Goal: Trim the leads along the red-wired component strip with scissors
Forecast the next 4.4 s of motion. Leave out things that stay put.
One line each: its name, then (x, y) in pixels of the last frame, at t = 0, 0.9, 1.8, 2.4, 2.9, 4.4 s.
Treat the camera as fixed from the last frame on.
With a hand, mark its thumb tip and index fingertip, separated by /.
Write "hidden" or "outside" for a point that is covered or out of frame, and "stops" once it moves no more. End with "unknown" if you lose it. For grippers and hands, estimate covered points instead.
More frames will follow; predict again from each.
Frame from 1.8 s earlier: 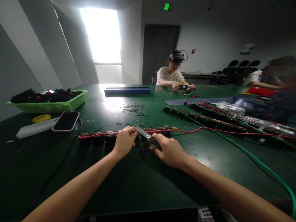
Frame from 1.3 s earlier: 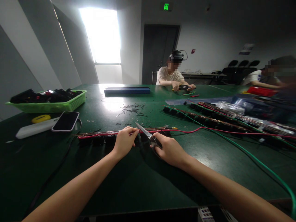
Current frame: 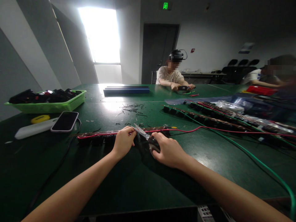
right hand: (153, 149)/(151, 137) (153, 148)/(151, 138) (154, 148)/(151, 138) (153, 148)/(151, 135) (153, 149)/(150, 136) (152, 151)/(146, 132)

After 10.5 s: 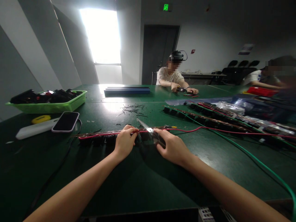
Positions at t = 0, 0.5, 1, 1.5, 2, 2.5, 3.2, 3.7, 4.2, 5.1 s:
right hand: (158, 144)/(153, 130) (152, 148)/(154, 136) (152, 149)/(153, 138) (155, 148)/(153, 138) (155, 147)/(153, 137) (155, 148)/(152, 138) (155, 145)/(153, 139) (155, 145)/(154, 138) (154, 148)/(153, 137) (154, 148)/(153, 138)

